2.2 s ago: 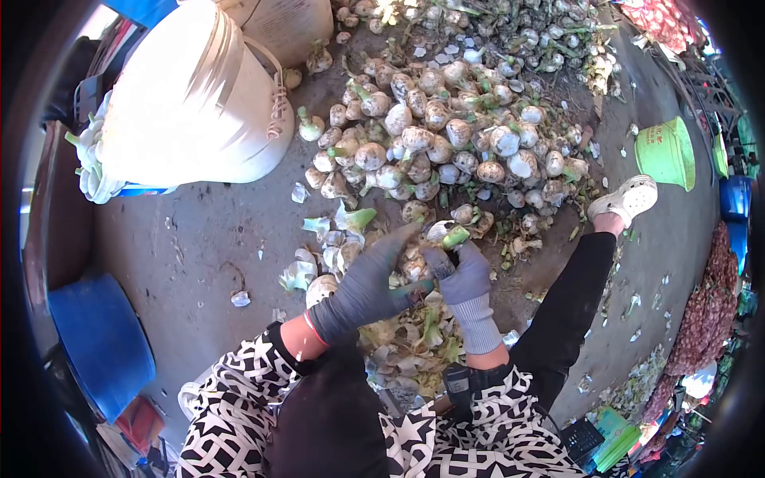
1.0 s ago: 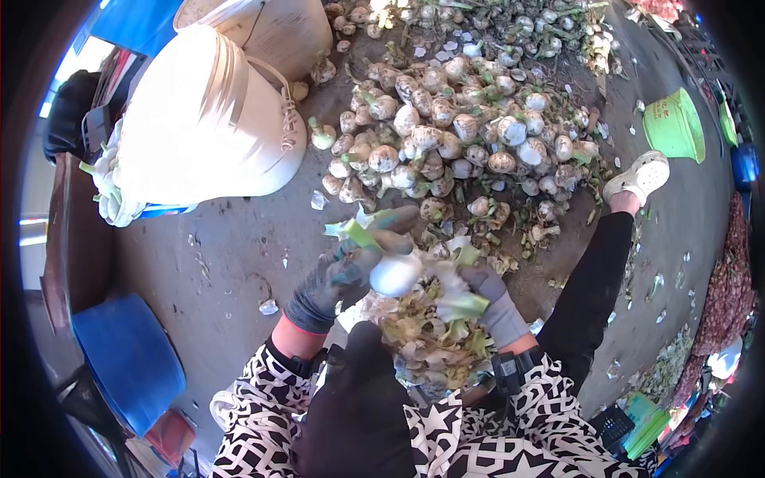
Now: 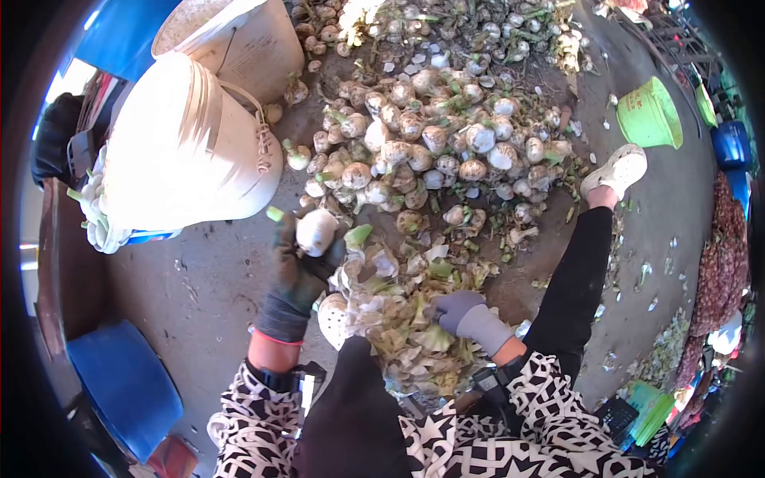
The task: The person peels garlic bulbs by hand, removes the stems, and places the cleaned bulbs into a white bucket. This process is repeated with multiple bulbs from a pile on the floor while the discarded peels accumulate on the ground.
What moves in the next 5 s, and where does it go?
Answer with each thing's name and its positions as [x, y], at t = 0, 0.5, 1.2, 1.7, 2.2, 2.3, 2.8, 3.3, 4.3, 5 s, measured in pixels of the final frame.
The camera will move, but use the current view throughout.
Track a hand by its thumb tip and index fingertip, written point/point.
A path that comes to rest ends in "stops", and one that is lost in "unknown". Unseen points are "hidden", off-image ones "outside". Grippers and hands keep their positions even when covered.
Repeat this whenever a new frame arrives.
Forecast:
garlic bulb with green stem: [317, 231] [278, 197] [211, 198] [292, 237] [149, 192] [99, 177] hidden hidden hidden hidden
garlic bulb: hidden hidden [390, 250] [339, 248] [403, 275] [443, 257] [369, 272] [378, 279] [342, 280] [323, 276]
left hand: [286, 215]/[312, 212] [267, 202]/[273, 170] [192, 184]/[182, 178] [285, 218]/[271, 214] [121, 195]/[166, 154] [94, 204]/[148, 164] [367, 283]/[360, 259] [377, 305]/[362, 247] [327, 263]/[349, 243] [304, 247]/[343, 221]
right hand: [435, 313]/[440, 310] [457, 229]/[460, 209] [388, 274]/[390, 257] [327, 246]/[321, 269] [410, 282]/[405, 272] [432, 286]/[429, 268] [383, 288]/[378, 257] [391, 269]/[391, 266] [416, 280]/[384, 296] [349, 301]/[365, 288]

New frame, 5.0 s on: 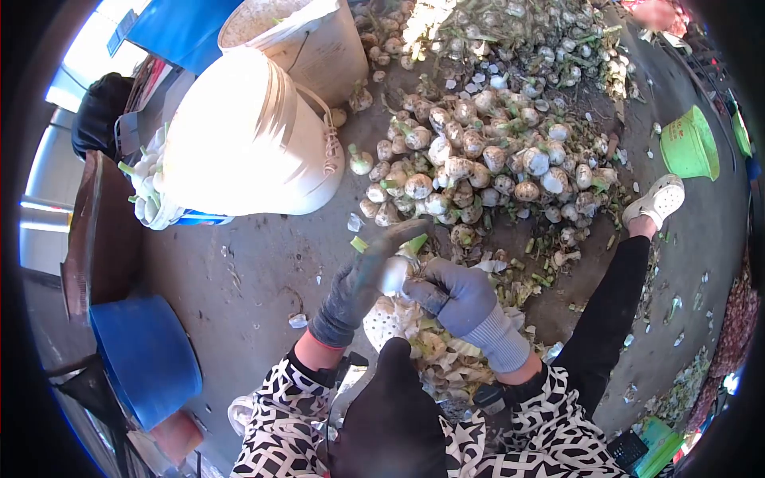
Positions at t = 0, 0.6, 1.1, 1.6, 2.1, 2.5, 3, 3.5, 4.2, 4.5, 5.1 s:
garlic bulb: [393, 274] [377, 257] [345, 181] hidden hidden hidden hidden hidden hidden hidden hidden
garlic bulb: hidden hidden hidden [402, 278] [402, 275] [398, 278] [395, 295] [402, 296] [392, 322] [406, 306] [394, 291]
left hand: [382, 244]/[416, 226] [369, 226]/[395, 216] [314, 158]/[351, 148] [378, 269]/[370, 241] [389, 292]/[396, 273] [376, 298]/[391, 258] [382, 278]/[398, 268] [402, 268]/[404, 242] [408, 259]/[430, 295] [351, 249]/[413, 269] [386, 270]/[403, 258]
right hand: [414, 299]/[428, 289] [414, 291]/[423, 259] [448, 345]/[450, 336] [400, 276]/[411, 277] [419, 280]/[414, 280] [420, 286]/[412, 284] [414, 297]/[405, 300] [419, 319]/[404, 312] [393, 358]/[397, 365] [410, 329]/[411, 342] [457, 366]/[455, 366]

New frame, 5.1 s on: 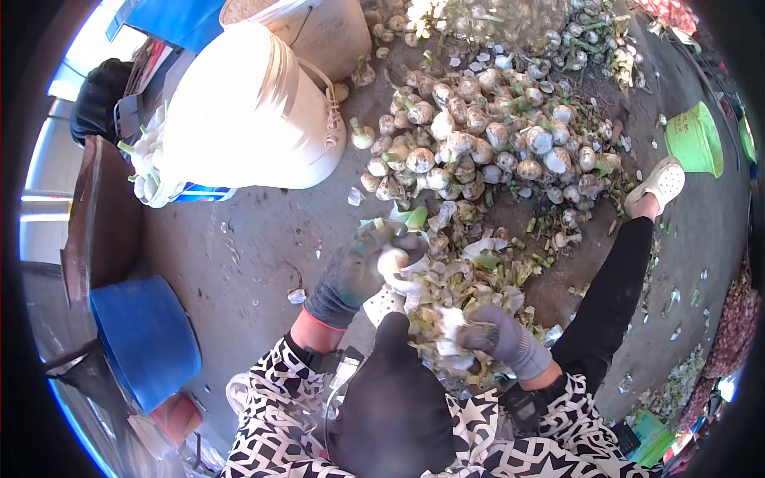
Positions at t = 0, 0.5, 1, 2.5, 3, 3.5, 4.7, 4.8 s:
garlic bulb: [393, 262] [408, 255] [381, 234] hidden hidden hidden hidden hidden
garlic bulb: hidden hidden hidden [706, 388] [633, 421] [635, 432] [435, 199] [433, 195]
left hand: [386, 240]/[404, 229] [400, 231]/[409, 215] [369, 204]/[393, 194] unknown
right hand: [457, 340]/[454, 341] [422, 273]/[438, 253] [474, 312]/[475, 304] [712, 369]/[704, 354] [633, 448]/[631, 448] [649, 416]/[641, 410] [570, 291]/[575, 280] [568, 251]/[577, 247]

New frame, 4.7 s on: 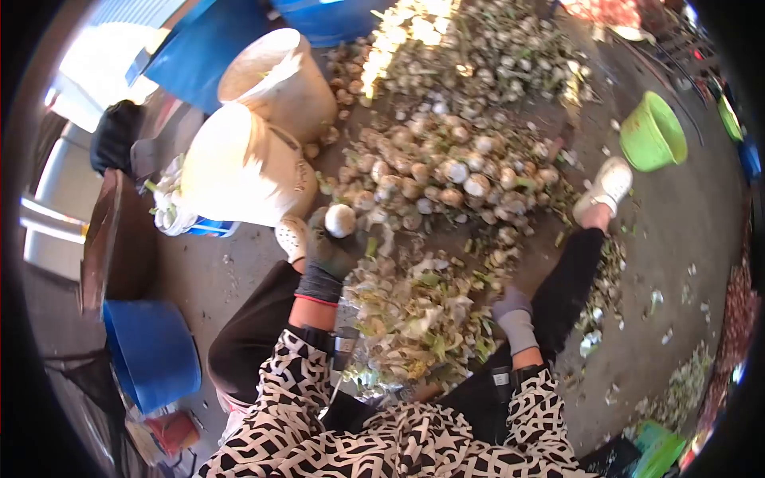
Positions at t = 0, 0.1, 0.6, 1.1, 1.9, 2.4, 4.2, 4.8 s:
garlic bulb: [339, 220] [338, 217] [315, 178] hidden hidden hidden hidden hidden
garlic bulb: hidden hidden hidden [457, 262] [503, 345] [497, 363] [246, 108] hidden
left hand: [323, 209]/[341, 207] [321, 204]/[342, 201] [295, 169]/[314, 168] [414, 259]/[408, 211] [492, 366]/[504, 331] [487, 388]/[491, 327] [230, 105]/[247, 97] [253, 64]/[226, 55]
right hand: [497, 296]/[506, 287] [509, 265]/[521, 262] [489, 260]/[497, 263] [468, 256]/[467, 264] [506, 338]/[505, 335] [510, 371]/[509, 362] [448, 366]/[461, 363] [459, 325]/[464, 320]

